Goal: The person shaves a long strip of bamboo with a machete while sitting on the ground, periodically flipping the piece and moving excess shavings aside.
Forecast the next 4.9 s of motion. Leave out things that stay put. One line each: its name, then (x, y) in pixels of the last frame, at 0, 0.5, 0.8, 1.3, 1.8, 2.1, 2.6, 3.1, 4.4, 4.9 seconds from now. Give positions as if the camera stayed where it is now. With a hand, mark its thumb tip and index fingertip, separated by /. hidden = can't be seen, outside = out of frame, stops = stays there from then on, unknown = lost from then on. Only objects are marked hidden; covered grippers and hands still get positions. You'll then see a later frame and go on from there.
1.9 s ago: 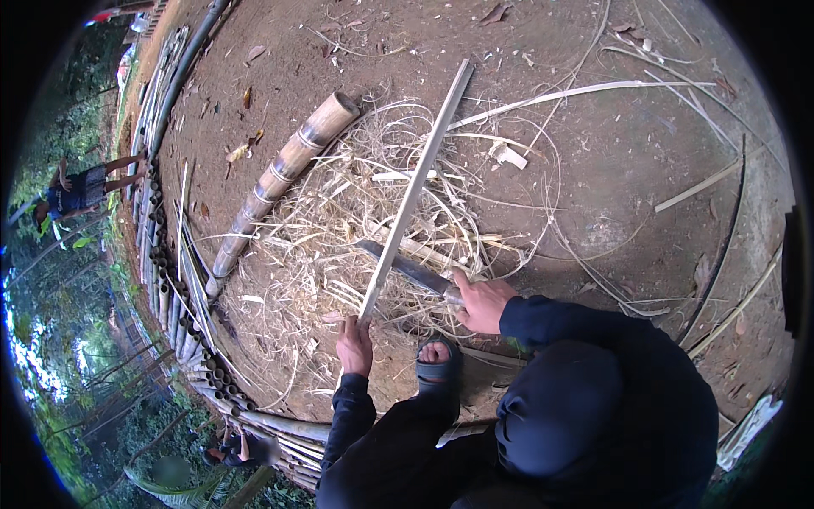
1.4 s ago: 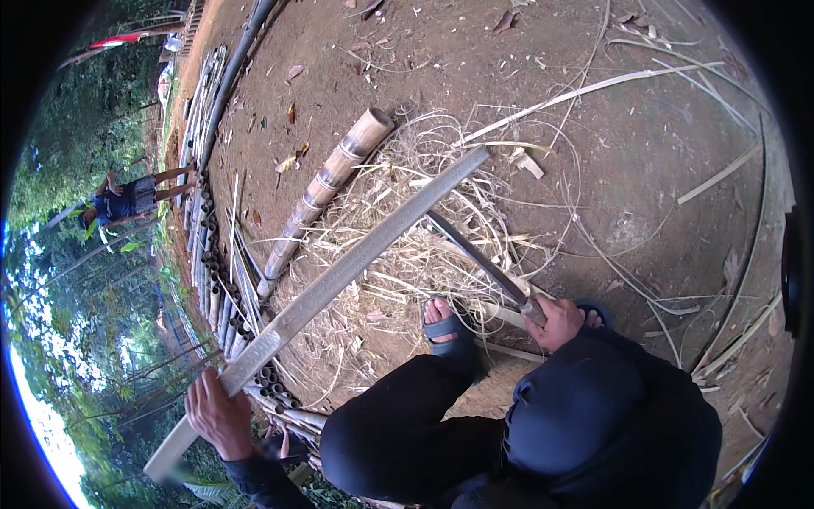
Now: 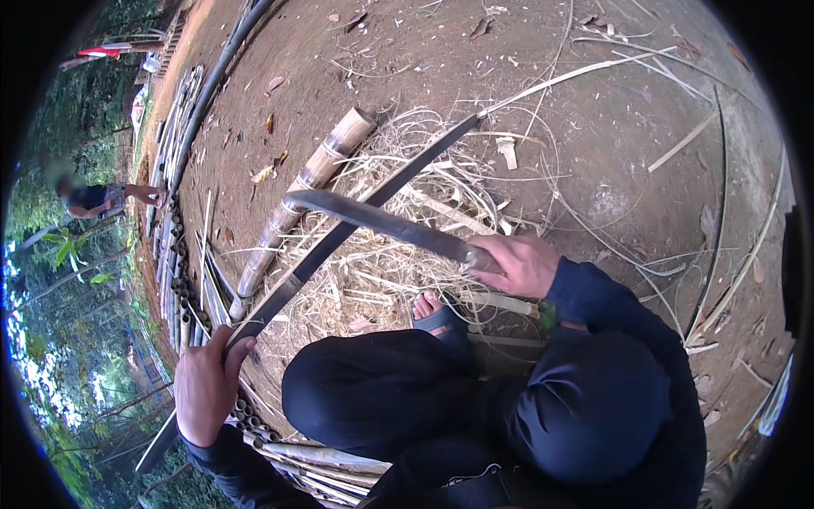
machete: (401, 230) (446, 183) (444, 172) (469, 148) (502, 139) (455, 156) (473, 148) (496, 151) (431, 207) (490, 157)
long bamboo strip with a dark back: (318, 256) (339, 262) (340, 256) (336, 252) (368, 212) (372, 198) (360, 210) (333, 243) (297, 295) (275, 307)
left hand: (250, 338)/(231, 349) (263, 364)/(236, 385) (263, 358)/(237, 376) (257, 358)/(232, 374) (256, 340)/(237, 345) (247, 335)/(228, 347) (253, 341)/(232, 344) (249, 345)/(229, 348) (243, 355)/(221, 341) (247, 348)/(224, 338)
right hand: (483, 269)/(485, 240) (498, 221)/(509, 224) (493, 216)/(506, 215) (513, 181)/(527, 186) (512, 180)/(524, 184) (502, 195)/(515, 197) (503, 189)/(515, 194) (512, 196)/(522, 195) (499, 238)/(508, 236) (525, 205)/(535, 210)

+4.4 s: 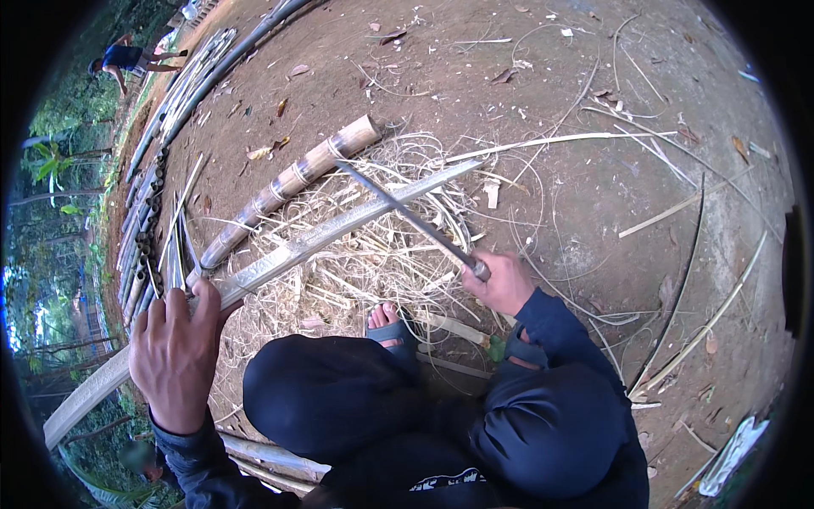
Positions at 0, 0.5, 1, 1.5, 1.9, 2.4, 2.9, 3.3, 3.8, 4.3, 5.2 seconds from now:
machete: (415, 220) (478, 191) (510, 185) (508, 189) (510, 191) (512, 192) (511, 191) (511, 194) (512, 194) (504, 142) (565, 156)
long bamboo strip with a dark back: (282, 258) (282, 261) (289, 264) (270, 268) (238, 266) (283, 299) (283, 293) (298, 292) (310, 285) (397, 274) (435, 318)
left hand: (213, 302)/(197, 281) (217, 298)/(199, 281) (224, 293)/(204, 278) (186, 318)/(171, 303) (234, 326)/(244, 337) (273, 327)/(291, 340) (276, 325)/(287, 341) (296, 334)/(287, 345) (313, 340)/(299, 343) (347, 368)/(335, 363) (349, 379)/(342, 371)
right hand: (469, 263)/(477, 264) (499, 241)/(507, 248) (523, 233)/(530, 243) (521, 236)/(528, 239) (522, 235)/(531, 240) (524, 236)/(535, 242) (522, 235)/(533, 243) (522, 236)/(534, 243) (523, 235)/(535, 242) (498, 185)/(503, 200) (537, 169)/(543, 170)

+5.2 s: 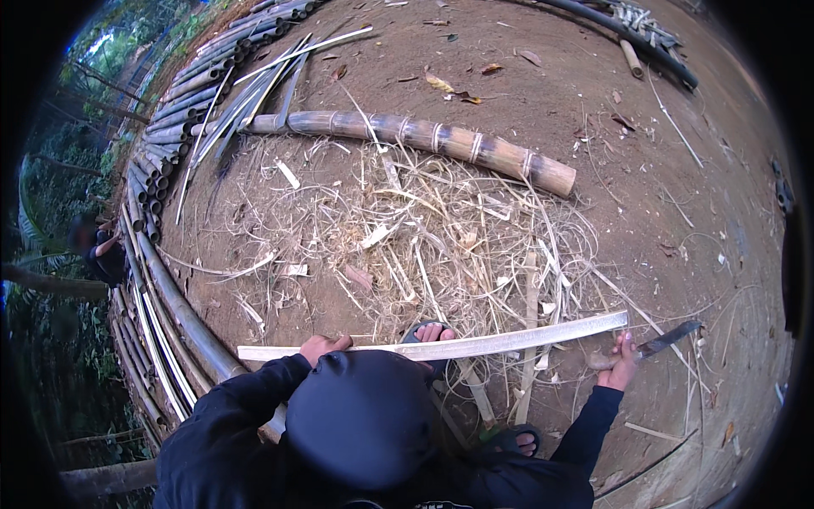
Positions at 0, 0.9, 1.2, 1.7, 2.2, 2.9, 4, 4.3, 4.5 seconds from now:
machete: (651, 346) (595, 360) (595, 360) (608, 354) (544, 163) outside outside outside outside
long bamboo strip with a dark back: (439, 350) (388, 228) (359, 215) (276, 145) (308, 125) stops
left hand: (346, 359)/(345, 346) (362, 307)/(360, 306) (348, 273)/(343, 268) (287, 147)/(266, 131) (466, 186)/(482, 253) unknown
right hand: (629, 335)/(629, 338) (558, 374)/(557, 383) (556, 376)/(555, 386) (581, 390)/(585, 399) (574, 224)/(597, 236) unknown

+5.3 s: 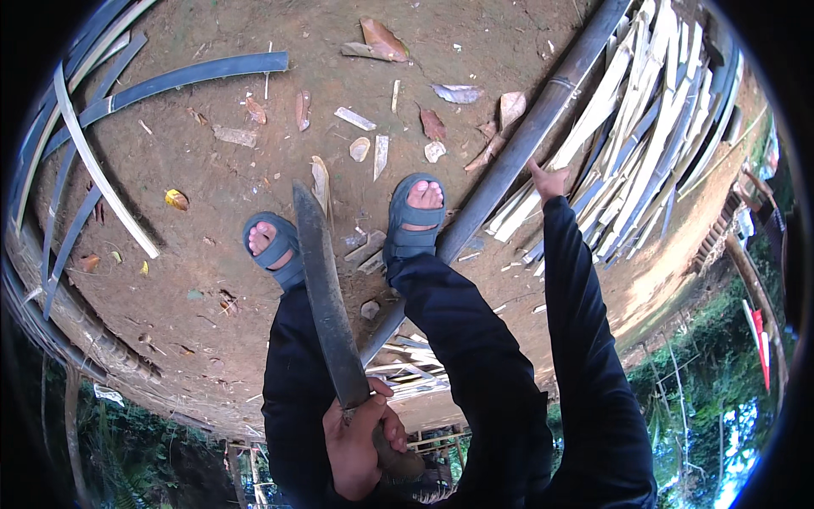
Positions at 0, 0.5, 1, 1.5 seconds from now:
machete: (337, 337) (361, 333) stops
left hand: (380, 396)/(386, 393) (402, 396)/(405, 392) (398, 398)/(402, 394) (397, 398)/(399, 395)
right hand: (528, 156)/(570, 165) (528, 155)/(550, 157) (528, 152)/(560, 158) (531, 151)/(540, 148)

